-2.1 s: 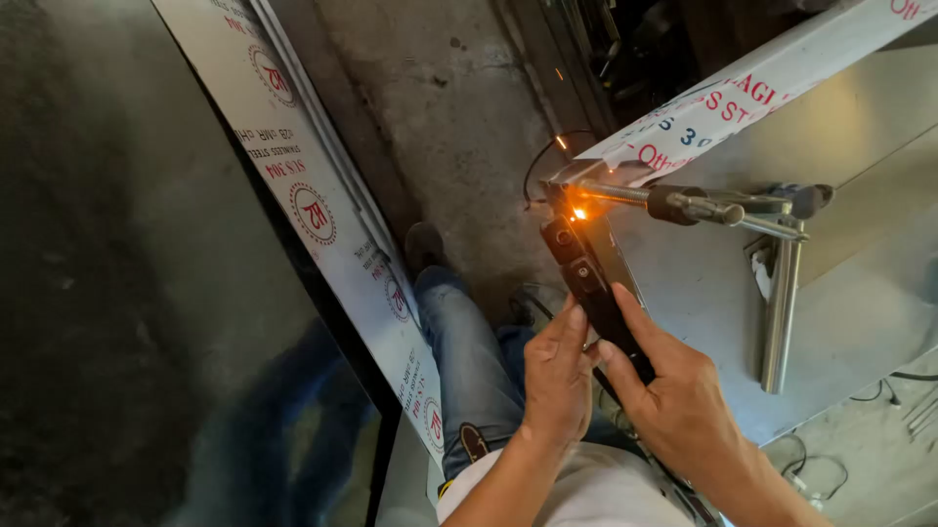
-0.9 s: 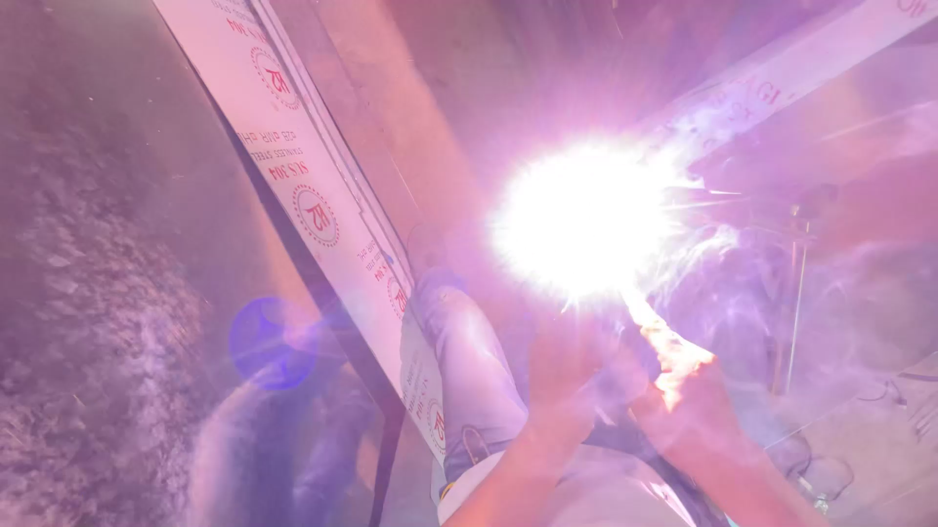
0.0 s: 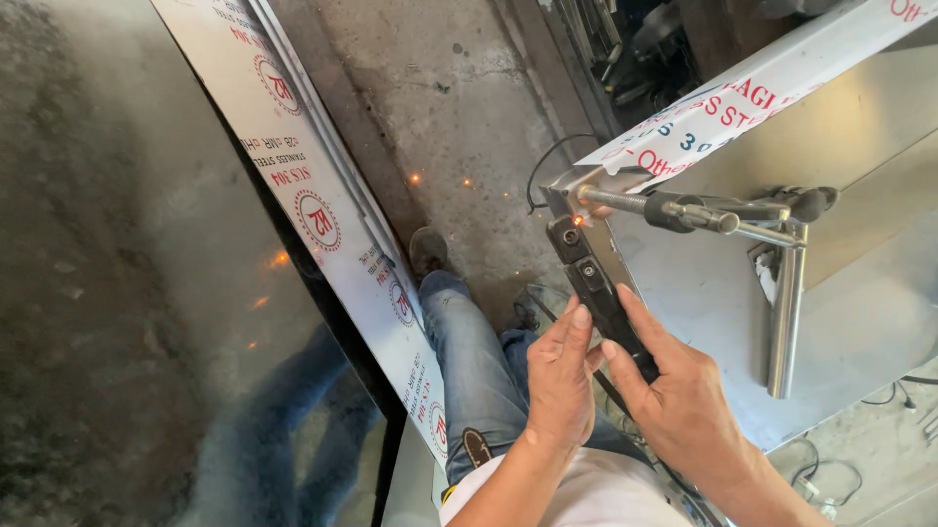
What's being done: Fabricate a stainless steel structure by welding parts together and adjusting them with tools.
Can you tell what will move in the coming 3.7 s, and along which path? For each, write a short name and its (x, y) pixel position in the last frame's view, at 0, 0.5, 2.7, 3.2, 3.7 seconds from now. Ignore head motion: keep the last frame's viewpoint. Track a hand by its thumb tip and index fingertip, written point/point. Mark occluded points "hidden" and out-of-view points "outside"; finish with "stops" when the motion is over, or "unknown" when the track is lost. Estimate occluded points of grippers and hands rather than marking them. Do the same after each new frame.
black electrode holder: (601, 296) (603, 301) hidden hidden (612, 465)
left hand: (580, 314)/(599, 286) (591, 327)/(598, 343) outside outside outside

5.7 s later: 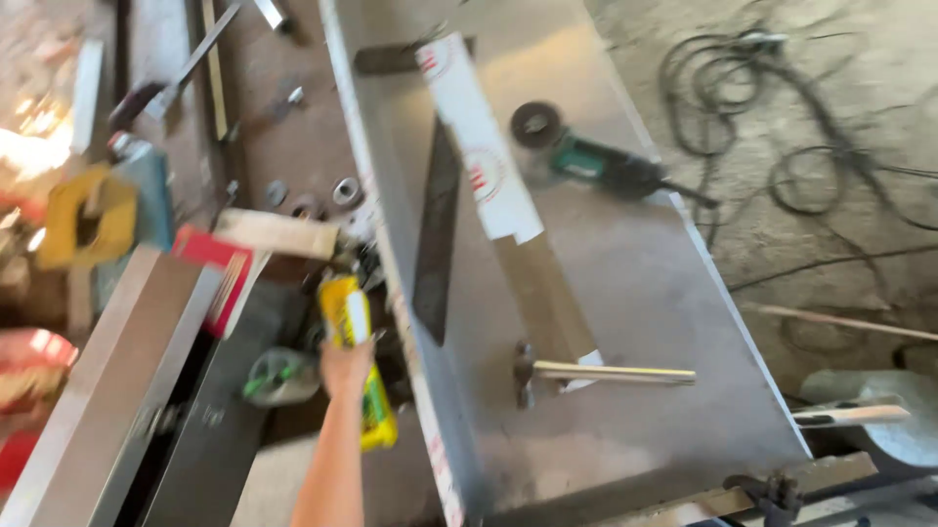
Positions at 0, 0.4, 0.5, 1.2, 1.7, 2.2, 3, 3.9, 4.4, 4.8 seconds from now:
black electrode holder: (771, 498) (771, 498) (771, 498) (776, 511) outside outside outside outside outside outside
thin welding rod: hidden (834, 395) (747, 415) (558, 358) (569, 384) (616, 337) outside outside outside outside
left hand: (369, 344)/(348, 346) (379, 318)/(358, 311) (494, 319)/(489, 303) (571, 360)/(581, 348) (587, 386)/(594, 371) (644, 340)/(639, 323) outside outside outside outside

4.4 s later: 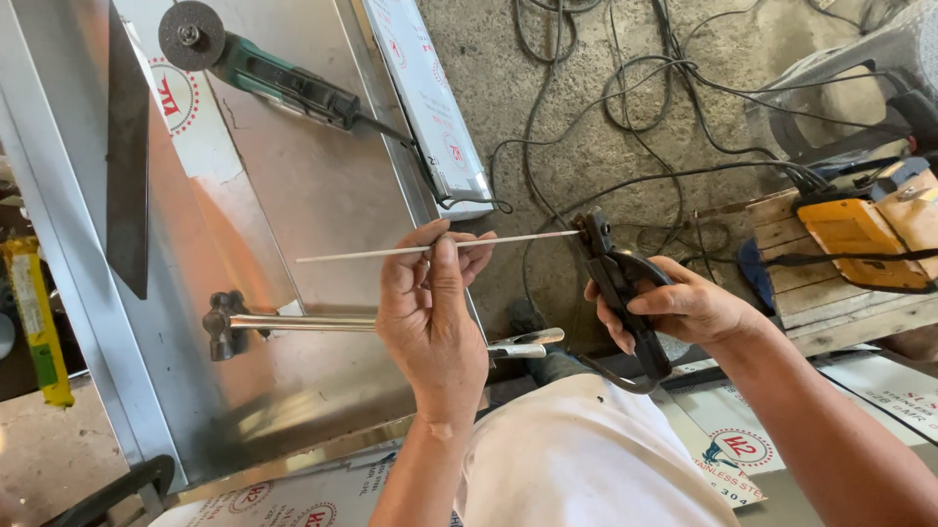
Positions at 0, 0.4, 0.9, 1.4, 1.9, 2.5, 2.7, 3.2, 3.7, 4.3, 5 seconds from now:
black electrode holder: (621, 293) (619, 299) (611, 297) (577, 295) (439, 180) (355, 228) (332, 248) (352, 255) stops
thin welding rod: (438, 246) (448, 257) (445, 266) (408, 272) (344, 226) (298, 194) (271, 211) (262, 229) stops
dark metal C-clamp: (129, 485) (129, 485) (129, 485) (129, 485) (129, 485) (129, 485) (131, 502) (158, 526) (166, 503) (130, 495) (141, 483)
left hand: (443, 250)/(447, 225) (460, 261)/(461, 238) (456, 271)/(455, 248) (499, 290)/(499, 278) (330, 472)/(333, 463) outside outside outside outside outside outside
right hand: (641, 307)/(594, 296) (637, 316)/(593, 303) (637, 312)/(584, 302) (588, 322)/(557, 281) (456, 216)/(458, 187) (376, 243)/(370, 215) (350, 272)/(347, 243) outside (141, 518)/(118, 525) outside outside

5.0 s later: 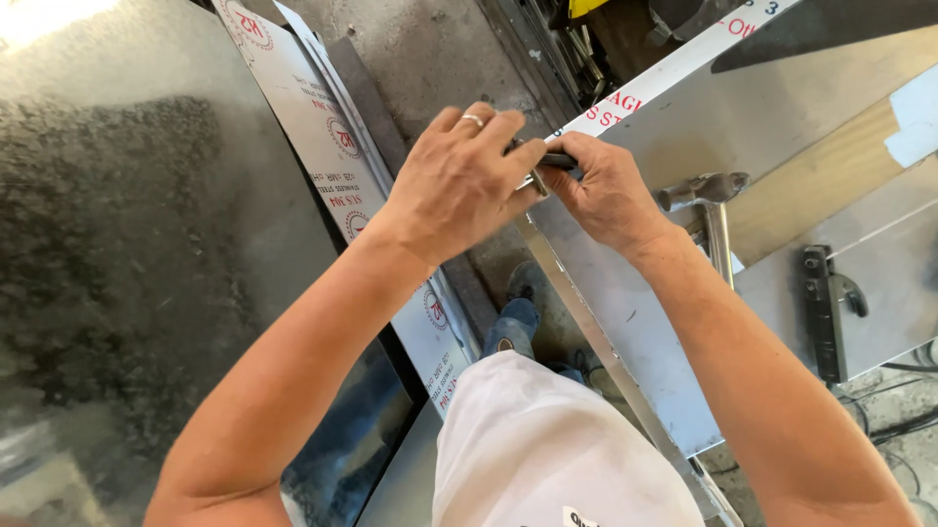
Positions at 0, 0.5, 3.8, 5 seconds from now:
black electrode holder: (827, 312) (827, 312) outside (580, 440)
thin welding rod: (884, 228) (884, 228) (639, 381) (579, 306)
left hand: (531, 197)/(532, 145) (492, 171)/(527, 139) (514, 277)/(537, 240) (542, 446)/(549, 430)
right hand: (538, 168)/(540, 154) (528, 175)/(531, 157) outside/(586, 509) (534, 459)/(550, 432)

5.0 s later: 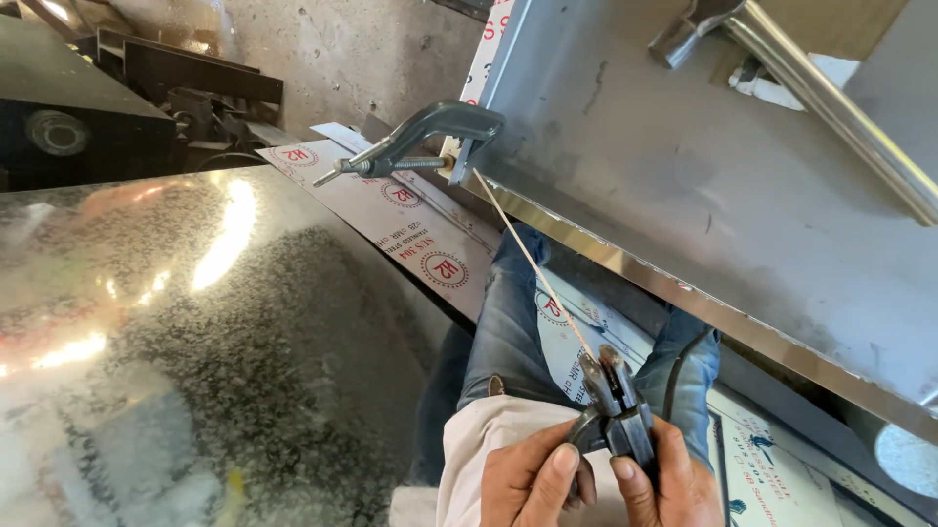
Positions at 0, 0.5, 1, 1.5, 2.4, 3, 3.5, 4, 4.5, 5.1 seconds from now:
black electrode holder: (626, 427) (612, 415) (582, 416) (580, 403) (581, 408) (638, 439) (655, 447) (655, 442) (640, 440) (649, 440)
thin welding rod: (533, 263) (524, 263) (491, 269) (499, 258) (499, 260) (581, 263) (616, 252) (621, 251) (618, 254) (612, 251)
left hand: (564, 450)/(588, 423) (552, 435)/(577, 412) (527, 439)/(546, 428) (516, 420)/(538, 412) (519, 428)/(540, 417) (499, 468)/(528, 448) (481, 464)/(502, 444) (477, 456)/(501, 436) (456, 454)/(508, 425) (473, 452)/(505, 430)
right hand: (622, 458)/(641, 415) (612, 447)/(633, 405) (591, 452)/(611, 405) (588, 436)/(615, 391) (589, 445)/(615, 393) (687, 477)/(719, 418) (721, 494)/(758, 439) (723, 486)/(759, 445) (727, 482)/(740, 428) (708, 488)/(741, 437)

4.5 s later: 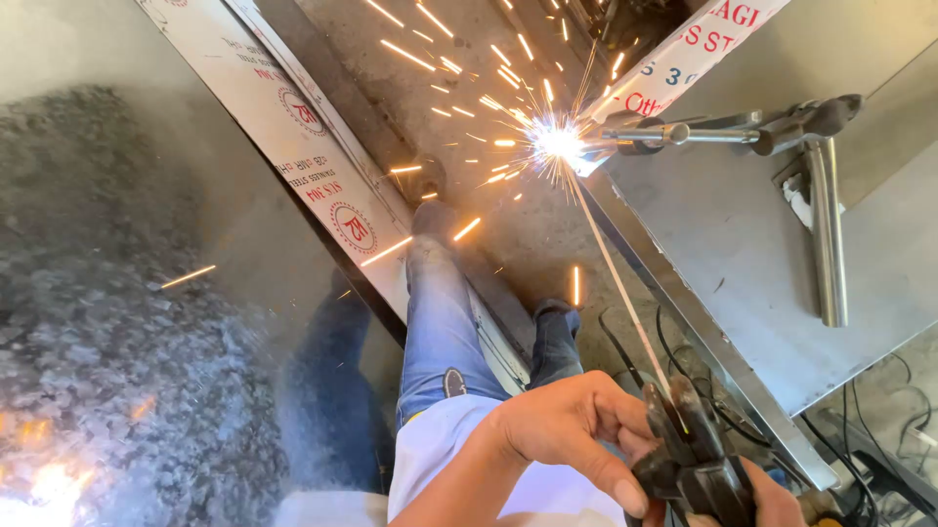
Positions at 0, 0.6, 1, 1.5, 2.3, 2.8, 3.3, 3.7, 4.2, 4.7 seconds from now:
black electrode holder: (706, 468) (703, 466) (632, 459) (635, 452) (651, 497) (681, 496) (692, 478) (684, 457) (689, 460) (690, 463)
thin welding rod: (619, 278) (610, 273) (565, 269) (579, 263) (554, 296) (566, 305) (592, 274) (595, 264) stops
left hand: (631, 500)/(678, 466) (632, 495)/(656, 468) (592, 491)/(670, 417) (584, 427)/(596, 404) (555, 477)/(611, 442) (622, 403)/(650, 409) (626, 490)/(655, 453) (614, 459)/(637, 423) (620, 462)/(629, 439) (619, 465)/(635, 441)
right hand: (696, 491)/(703, 446) (680, 496)/(689, 452) (630, 511)/(652, 445) (667, 486)/(662, 440) (655, 510)/(673, 468) (663, 513)/(684, 447) (691, 503)/(723, 453) (681, 481)/(719, 436) (690, 494)/(725, 442) (694, 493)/(729, 450)

